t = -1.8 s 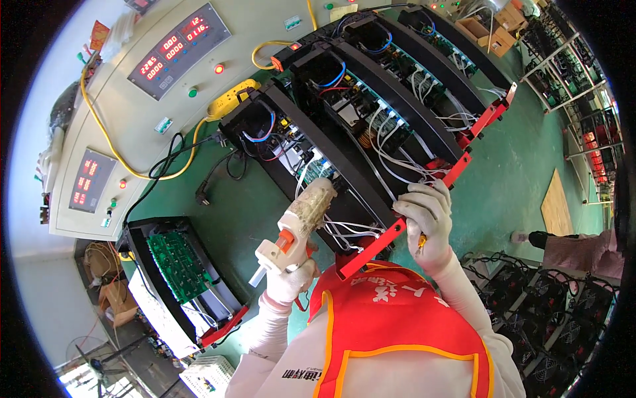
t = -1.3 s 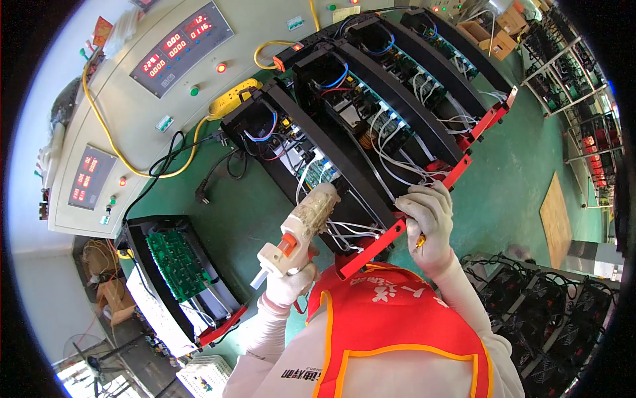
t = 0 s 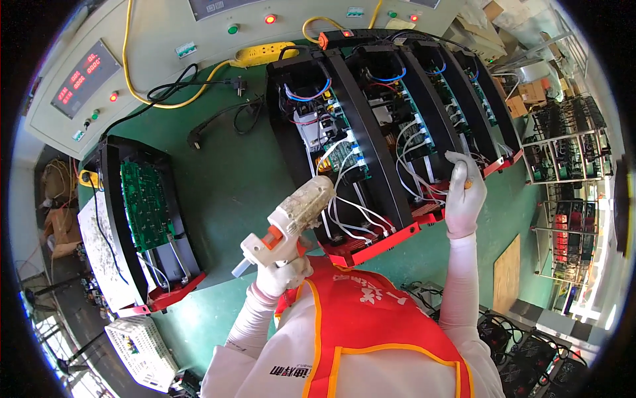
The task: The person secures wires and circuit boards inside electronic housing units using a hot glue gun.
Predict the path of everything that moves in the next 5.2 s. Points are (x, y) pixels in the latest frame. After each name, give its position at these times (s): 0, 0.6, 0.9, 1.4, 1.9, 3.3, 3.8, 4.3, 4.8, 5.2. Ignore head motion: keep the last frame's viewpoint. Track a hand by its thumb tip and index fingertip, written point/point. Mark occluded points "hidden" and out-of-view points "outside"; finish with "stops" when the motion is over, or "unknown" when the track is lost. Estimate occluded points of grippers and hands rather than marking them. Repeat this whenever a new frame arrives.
white hot glue gun: (288, 224) (291, 218) (290, 216) (289, 218) (292, 220) (315, 201) (313, 198) (320, 193) (324, 193) (325, 202)
small orange-handled screwdriver: (468, 185) (468, 185) (468, 185) (469, 184) (468, 185) (370, 278) (375, 286) (388, 301) stops
left hand: (298, 265)/(299, 234) (305, 258)/(302, 226) (304, 256)/(305, 228) (305, 256)/(303, 229) (305, 258)/(304, 230) (281, 232)/(307, 226) (288, 214)/(307, 218) (293, 208)/(313, 221) (301, 207)/(312, 223) (299, 221)/(305, 230)
right hand: (461, 164)/(452, 158) (463, 163)/(452, 158) (461, 163)/(452, 157) (461, 164)/(451, 158) (462, 164)/(452, 158) (349, 274)/(361, 257) (353, 281)/(365, 263) (365, 284)/(384, 269) (370, 283)/(387, 265) (370, 278)/(386, 265)

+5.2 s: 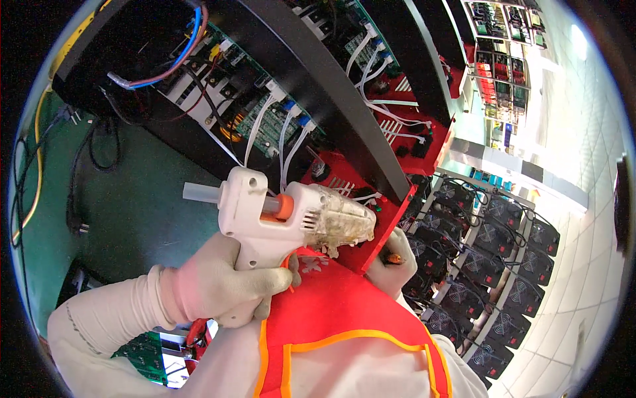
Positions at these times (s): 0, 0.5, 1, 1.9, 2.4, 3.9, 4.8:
white hot glue gun: (293, 219) (280, 235) (275, 239) (263, 252) (280, 227) (254, 254) (255, 257)
left hand: (292, 279)/(294, 267) (274, 295)/(278, 273) (265, 297)/(273, 277) (249, 303)/(260, 287) (273, 283)/(279, 271) (255, 308)/(261, 280) (251, 309)/(262, 283)

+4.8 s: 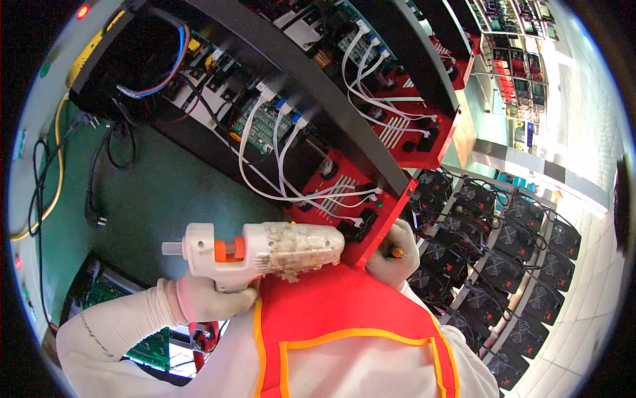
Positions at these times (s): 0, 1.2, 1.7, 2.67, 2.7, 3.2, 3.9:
white hot glue gun: (258, 251) (256, 240) (264, 239) (262, 245) (261, 245) (263, 243) (257, 242)

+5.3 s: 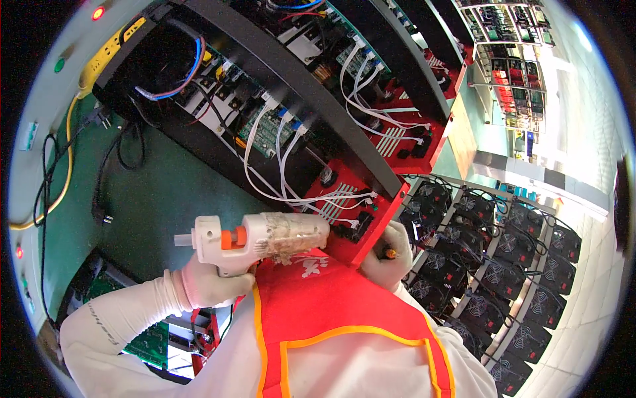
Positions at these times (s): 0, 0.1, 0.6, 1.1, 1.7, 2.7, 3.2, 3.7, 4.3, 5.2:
white hot glue gun: (256, 239) (248, 232) (250, 269) (257, 334) (288, 363) (265, 317) (280, 365) (279, 383) outside outside
small orange-handled screwdriver: (390, 254) (389, 252) (370, 237) (373, 237) hidden (298, 79) (213, 7) (278, 168) (344, 303) (326, 314)
black housing unit with red panel: (265, 124) (265, 126) (268, 147) (278, 148) (279, 143) (263, 130) (217, 90) (169, 205) (227, 333) (185, 282)
left hand: (251, 286)/(257, 262) (248, 283)/(253, 257) (284, 305)/(264, 271) (292, 334)/(273, 304) (319, 355)/(291, 328) (290, 328)/(272, 280) (318, 361)/(295, 336) (318, 372)/(302, 353) outside/(272, 384) outside/(310, 383)
right hand: (356, 240)/(371, 222) (355, 239)/(370, 220) (352, 232)/(361, 207) (367, 226)/(365, 229) (354, 227)/(340, 225) (297, 107)/(290, 58) (215, 50)/(192, 47) (136, 196)/(116, 185) (319, 305)/(311, 315) (313, 315)/(295, 327)

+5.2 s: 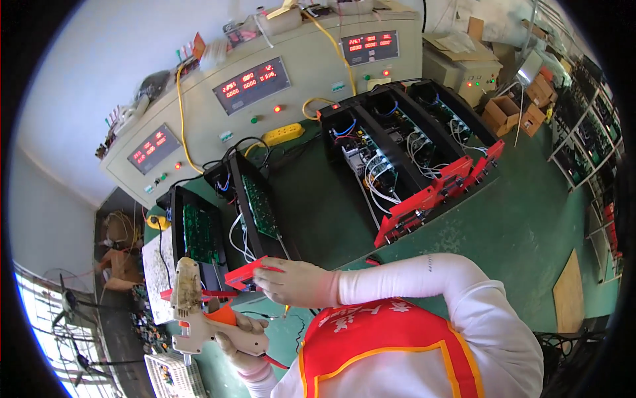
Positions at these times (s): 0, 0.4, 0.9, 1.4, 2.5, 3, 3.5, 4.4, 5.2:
white hot glue gun: (194, 313) (252, 249) (331, 170) (332, 173) (339, 183) (341, 181) (341, 203) (347, 206) (347, 211)
small orange-handled screwdriver: (287, 307) (369, 273) (410, 216) (400, 206) (404, 242) stops
left hand: (215, 335)/(227, 310) (286, 289)/(285, 243) (346, 192)/(351, 184) (348, 194)/(351, 190) (356, 204)/(355, 199) (358, 201)/(359, 199) (355, 227)/(355, 221) (360, 230)/(360, 224) (358, 235)/(359, 231)
right hand: (279, 294)/(263, 286) (353, 289)/(338, 283) (407, 204)/(406, 190) (394, 201)/(398, 201) (391, 236)/(401, 221) (391, 237)/(400, 221) (391, 235)/(400, 220) stops

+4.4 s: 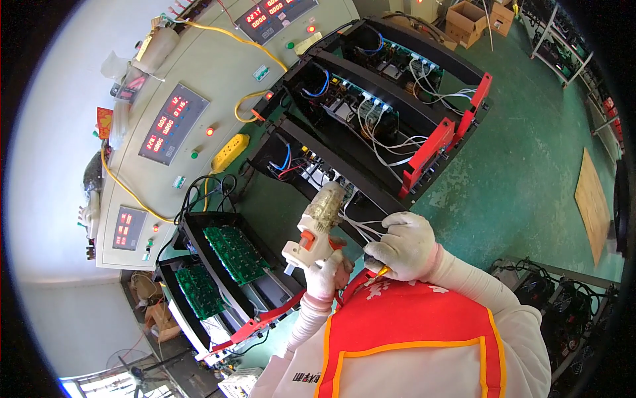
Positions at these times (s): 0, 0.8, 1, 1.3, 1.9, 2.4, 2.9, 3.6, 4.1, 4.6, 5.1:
white hot glue gun: (316, 229) (318, 235) (317, 233) (317, 232) (317, 231) (316, 240) (323, 242) (325, 241) (307, 256) (318, 251) (316, 248)
small orange-handled screwdriver: (383, 271) (382, 271) (382, 271) (383, 270) (382, 270) (382, 271) (382, 273) (386, 271) (392, 265) stops
black housing unit with red panel: (336, 189) (336, 187) (337, 187) (338, 187) (339, 188) (339, 188) (339, 187) (337, 188) (324, 192) (317, 197) (317, 198)
left hand: (339, 253)/(338, 243) (337, 260)/(339, 250) (338, 259)/(340, 249) (338, 259)/(339, 250) (338, 258)/(341, 248) (335, 265)/(337, 255) (342, 270)/(343, 258) (344, 269)/(343, 254) (324, 284)/(327, 270) (335, 279)/(338, 267) (335, 275)/(337, 264)

